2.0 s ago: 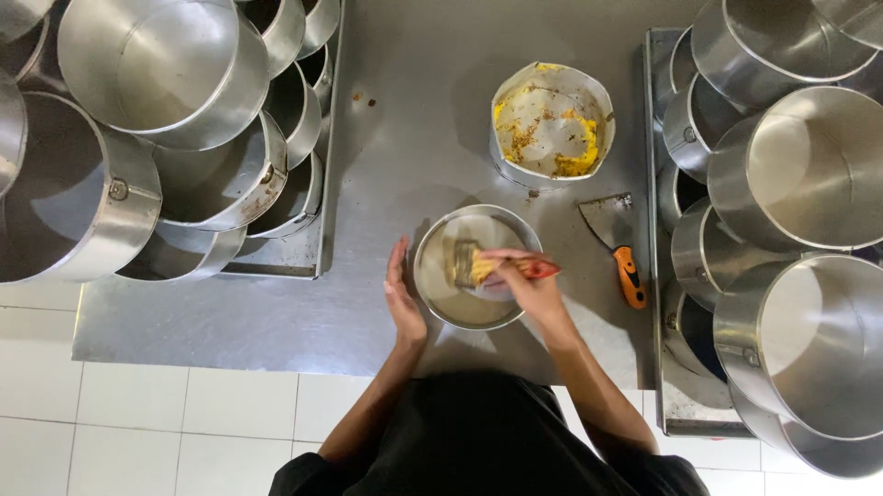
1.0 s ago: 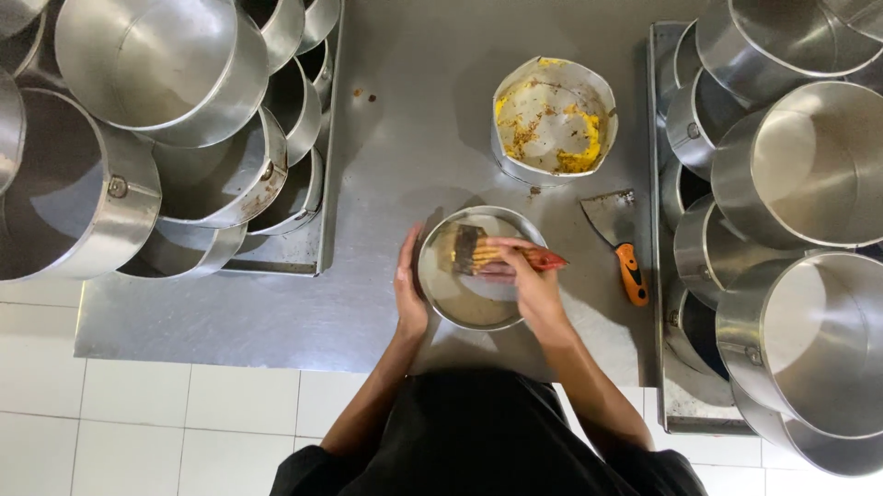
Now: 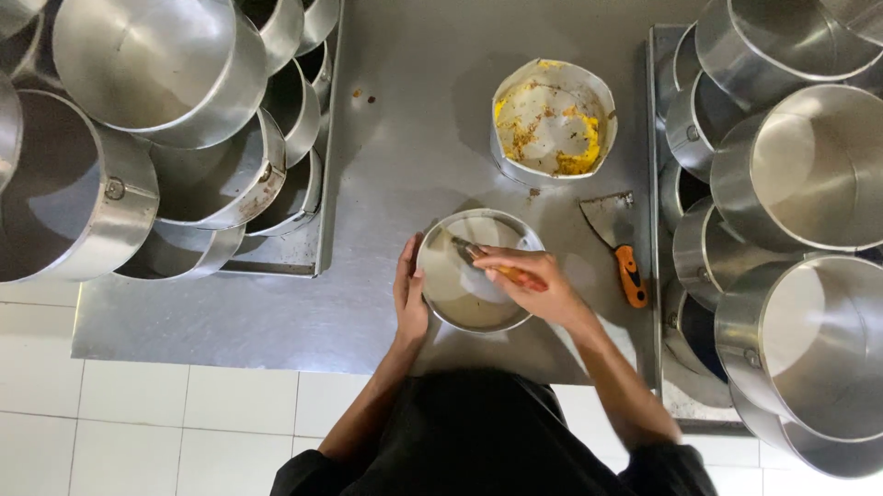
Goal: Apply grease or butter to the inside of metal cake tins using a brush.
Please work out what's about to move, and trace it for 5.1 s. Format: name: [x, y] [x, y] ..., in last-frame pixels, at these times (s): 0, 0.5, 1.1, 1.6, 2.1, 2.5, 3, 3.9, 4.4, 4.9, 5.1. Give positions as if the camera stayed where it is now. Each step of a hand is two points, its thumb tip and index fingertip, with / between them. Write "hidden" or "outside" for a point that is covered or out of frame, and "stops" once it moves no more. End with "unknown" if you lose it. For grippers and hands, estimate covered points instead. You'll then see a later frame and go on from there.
red-handled pastry brush: [491, 263] [474, 274] [501, 255] [488, 275] [485, 259] [484, 266] [496, 265] [493, 278] [476, 258] [488, 278] [493, 276]
left hand: [415, 268]/[414, 237] [422, 274]/[421, 243] [419, 251]/[412, 223] [423, 250]/[428, 229] [417, 262]/[409, 235] [423, 278]/[418, 240] [421, 268]/[403, 241] [417, 244]/[402, 219] [420, 267]/[416, 243] [420, 254]/[416, 229] [410, 252]/[398, 230]
right hand: [493, 269]/[480, 256] [486, 299]/[465, 289] [511, 279]/[486, 262] [495, 306]/[474, 285] [494, 287]/[471, 272] [494, 289]/[475, 282] [504, 300]/[478, 285] [504, 310]/[478, 299] [487, 283]/[465, 274] [500, 302]/[479, 299] [503, 308]/[477, 293]

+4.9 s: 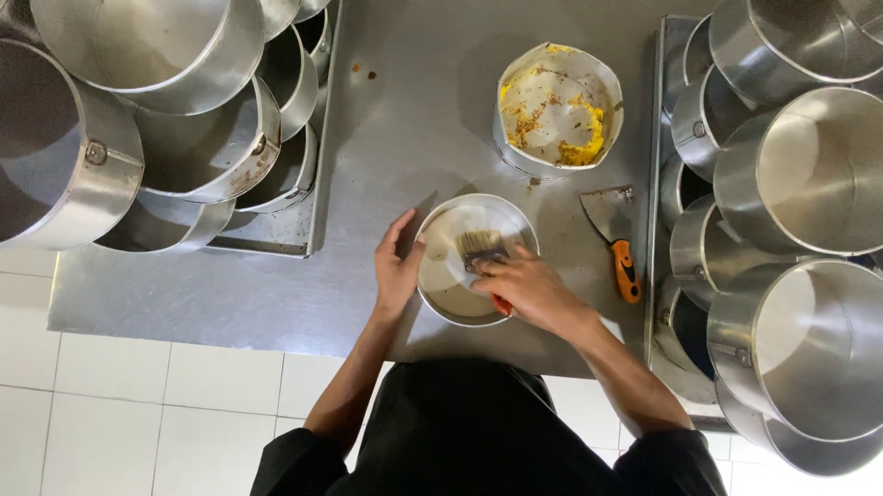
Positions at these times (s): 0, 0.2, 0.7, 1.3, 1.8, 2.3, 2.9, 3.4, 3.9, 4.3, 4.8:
red-handled pastry brush: [488, 267] [494, 265] [480, 254] [490, 270] [480, 256] [491, 274] [480, 251] [492, 272] [481, 253] [485, 263] [494, 280]
left hand: [420, 238]/[417, 213] [411, 237]/[399, 212] [418, 247]/[420, 224] [403, 243]/[396, 220] [413, 257]/[417, 229] [414, 252]/[410, 226] [413, 274]/[415, 231] [412, 257]/[417, 223] [420, 262]/[412, 235] [412, 254]/[414, 231] [410, 240]/[404, 220]
right hand: [499, 292]/[478, 287] [502, 298]/[477, 281] [489, 275]/[468, 270] [501, 307]/[474, 293] [492, 288]/[468, 274] [506, 305]/[479, 295] [491, 279]/[466, 269] [503, 296]/[483, 291] [491, 280]/[471, 272] [492, 289]/[475, 284] [507, 314]/[478, 298]

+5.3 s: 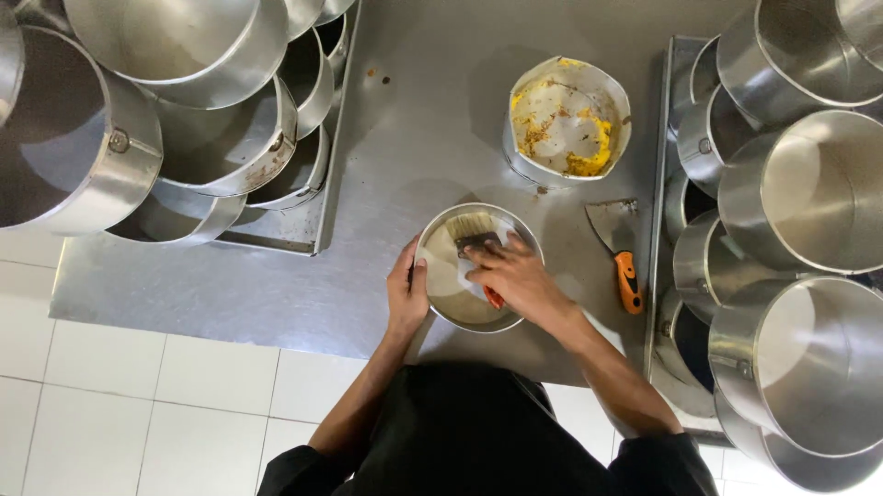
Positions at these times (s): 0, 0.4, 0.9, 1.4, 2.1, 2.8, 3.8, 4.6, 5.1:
red-handled pastry brush: [480, 255] [491, 274] [484, 261] [487, 272] [477, 256] [493, 281] stops
left hand: [421, 262]/[421, 234] [421, 253]/[424, 231] [424, 264]/[419, 237] [417, 259]/[420, 234] [421, 266]/[420, 237] [419, 251]/[412, 226] [408, 243]/[409, 226] [410, 252]/[420, 235] [398, 244]/[397, 226]
right hand: [487, 284]/[472, 276] [497, 300]/[486, 299] [499, 296]/[473, 281] [494, 298]/[480, 296] [490, 282]/[467, 275] [506, 310]/[482, 301] [503, 301]/[484, 298] [492, 298]/[472, 292] [504, 307]/[475, 291]

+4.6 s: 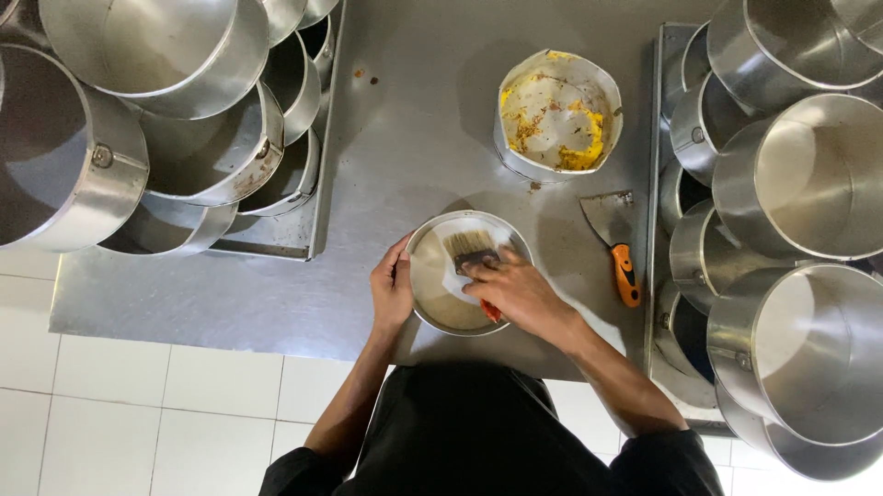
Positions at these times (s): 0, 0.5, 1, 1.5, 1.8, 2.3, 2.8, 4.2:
red-handled pastry brush: [479, 271] [485, 273] [474, 270] [484, 278] [465, 263] [480, 287] [578, 131] [571, 149]
left hand: [404, 252]/[414, 235] [392, 244]/[391, 227] [408, 266]/[410, 237] [405, 255]/[388, 226] [412, 270]/[415, 241] [407, 271]/[413, 241] [408, 271]/[415, 241] [408, 261]/[414, 232]
right hand: [488, 296]/[468, 290] [500, 305]/[471, 289] [485, 296]/[463, 285] [495, 308]/[469, 296] [474, 289]/[450, 279] [493, 316]/[468, 304] [578, 164]/[576, 144] [537, 336]/[534, 310]

